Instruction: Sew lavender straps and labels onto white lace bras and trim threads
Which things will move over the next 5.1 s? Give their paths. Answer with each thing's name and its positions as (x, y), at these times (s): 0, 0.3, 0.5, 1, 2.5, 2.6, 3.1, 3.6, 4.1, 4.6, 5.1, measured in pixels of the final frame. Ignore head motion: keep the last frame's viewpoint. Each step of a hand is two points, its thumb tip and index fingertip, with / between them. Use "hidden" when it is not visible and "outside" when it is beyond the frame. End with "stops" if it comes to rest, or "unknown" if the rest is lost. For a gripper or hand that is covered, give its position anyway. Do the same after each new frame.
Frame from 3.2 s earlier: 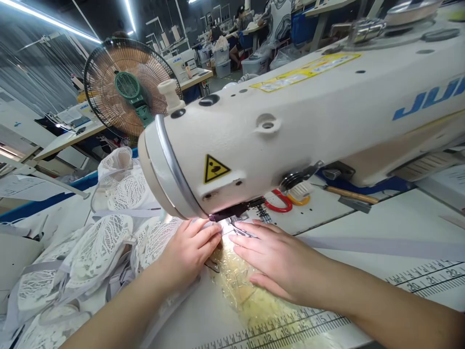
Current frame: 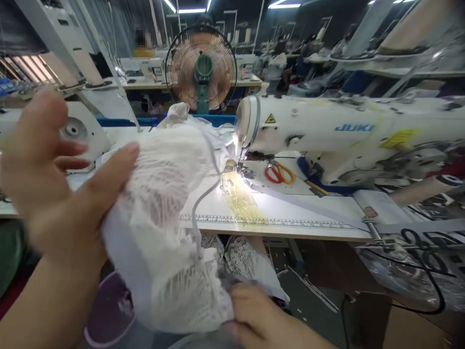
white lace bra with lavender trim: (171, 242) (212, 235) (213, 237) (217, 232) (209, 217) (209, 219) (209, 218) (212, 213) (213, 206) stops
right hand: (223, 323)/(221, 328) (228, 318)/(244, 335) (259, 247)/(249, 249) (235, 214)/(231, 207) (238, 190)/(236, 189) (238, 191)/(236, 190) (233, 190)/(235, 185) (233, 191)/(235, 186) (232, 190)/(235, 184) stops

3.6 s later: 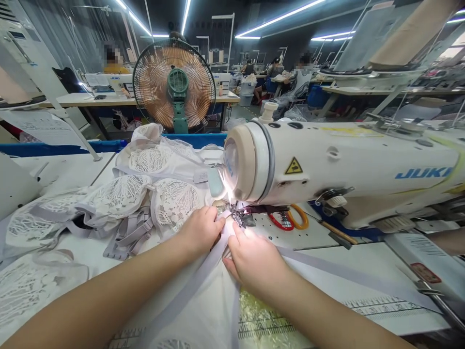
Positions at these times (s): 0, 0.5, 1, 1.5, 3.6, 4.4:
white lace bra with lavender trim: (200, 310) (202, 298) (202, 296) (201, 295) (199, 308) (200, 315)
left hand: (222, 223)/(217, 227) (225, 210)/(220, 220) (226, 211)/(227, 215) (229, 214)/(222, 215) (210, 233)/(221, 237) (213, 236)/(221, 239)
right hand: (229, 256)/(231, 243) (229, 256)/(231, 243) (232, 252)/(234, 242) (233, 254)/(233, 236) (249, 270)/(240, 252) (247, 276)/(236, 255)

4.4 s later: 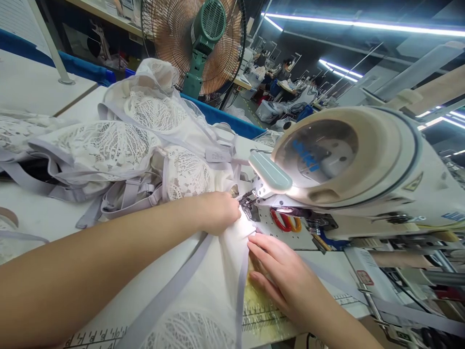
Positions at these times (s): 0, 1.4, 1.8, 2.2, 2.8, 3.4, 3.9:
white lace bra with lavender trim: (200, 305) (209, 282) (208, 284) (204, 308) (197, 289) (208, 279) (208, 270)
long lavender elastic strap: (328, 278) (338, 275) (333, 273) (328, 272) stops
left hand: (221, 222)/(228, 227) (226, 216)/(237, 218) (237, 213)/(236, 217) (230, 260)/(244, 245) (238, 235)/(249, 234) (238, 226)/(246, 226) (236, 213)/(240, 214)
right hand: (256, 270)/(245, 247) (257, 267)/(250, 249) (256, 267)/(251, 244) (246, 263)/(248, 246) (238, 262)/(243, 236) (242, 259)/(246, 231) (241, 260)/(243, 236)

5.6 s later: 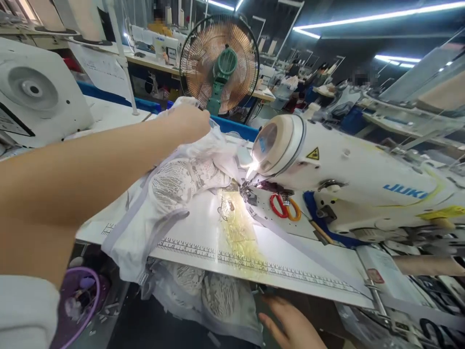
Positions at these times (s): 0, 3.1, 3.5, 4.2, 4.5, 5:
white lace bra with lavender trim: (174, 184) (200, 190) (190, 183) (180, 178) stops
left hand: (202, 133)/(200, 134) (172, 149)/(176, 166) (195, 168)/(195, 175) (225, 219)/(221, 222) (226, 220)/(231, 221) (242, 221)/(234, 221)
right hand: (263, 309)/(256, 297) (237, 229)/(238, 204) (246, 218)/(241, 222) (255, 229)/(251, 228) (260, 250)/(250, 238) (249, 243)/(245, 234)

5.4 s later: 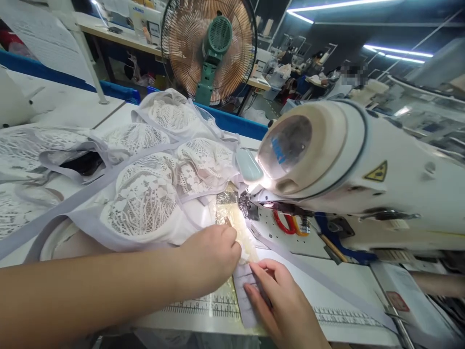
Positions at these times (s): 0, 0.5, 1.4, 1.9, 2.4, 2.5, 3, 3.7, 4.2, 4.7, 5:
white lace bra with lavender trim: (153, 196) (157, 198) (164, 193) (164, 184) (159, 187) (159, 187) (161, 182) (163, 178) stops
left hand: (229, 256)/(226, 260) (229, 270)/(231, 247) (239, 246)/(237, 234) (243, 238)/(234, 226) (238, 246)/(221, 238) (239, 240)/(223, 233) (240, 236)/(232, 221) (242, 232)/(234, 218) (242, 233)/(234, 224) (241, 238)/(239, 219) (241, 239)/(240, 218)
right hand: (251, 284)/(246, 265) (263, 308)/(251, 291) (263, 307)/(251, 300) (264, 306)/(252, 299) (252, 325)/(243, 299) (250, 322)/(240, 295) (249, 316)/(241, 290) (239, 271)/(237, 245) (245, 270)/(239, 241) (250, 275)/(241, 245) (267, 286)/(255, 257)

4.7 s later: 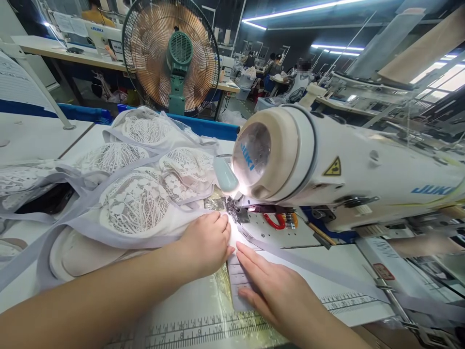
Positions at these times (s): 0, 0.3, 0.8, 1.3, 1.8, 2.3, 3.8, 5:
white lace bra with lavender trim: (145, 201) (145, 201) (146, 202) (145, 202) (144, 204) (144, 202) (154, 204) (161, 196)
long lavender elastic strap: (320, 269) (320, 269) (320, 269) (320, 269) (320, 269) (320, 269) (320, 269) (331, 272)
left hand: (234, 247)/(230, 227) (234, 248)/(231, 226) (234, 247)/(230, 228) (233, 247)/(230, 224) (233, 245)/(229, 223) (232, 244)/(231, 223) (235, 262)/(243, 245) (223, 243)/(229, 230)
right hand: (249, 285)/(235, 255) (267, 294)/(250, 265) (274, 311)/(252, 280) (271, 308)/(251, 279) (272, 312)/(251, 281) (269, 310)/(250, 281) (259, 310)/(243, 284) (247, 260)/(232, 232)

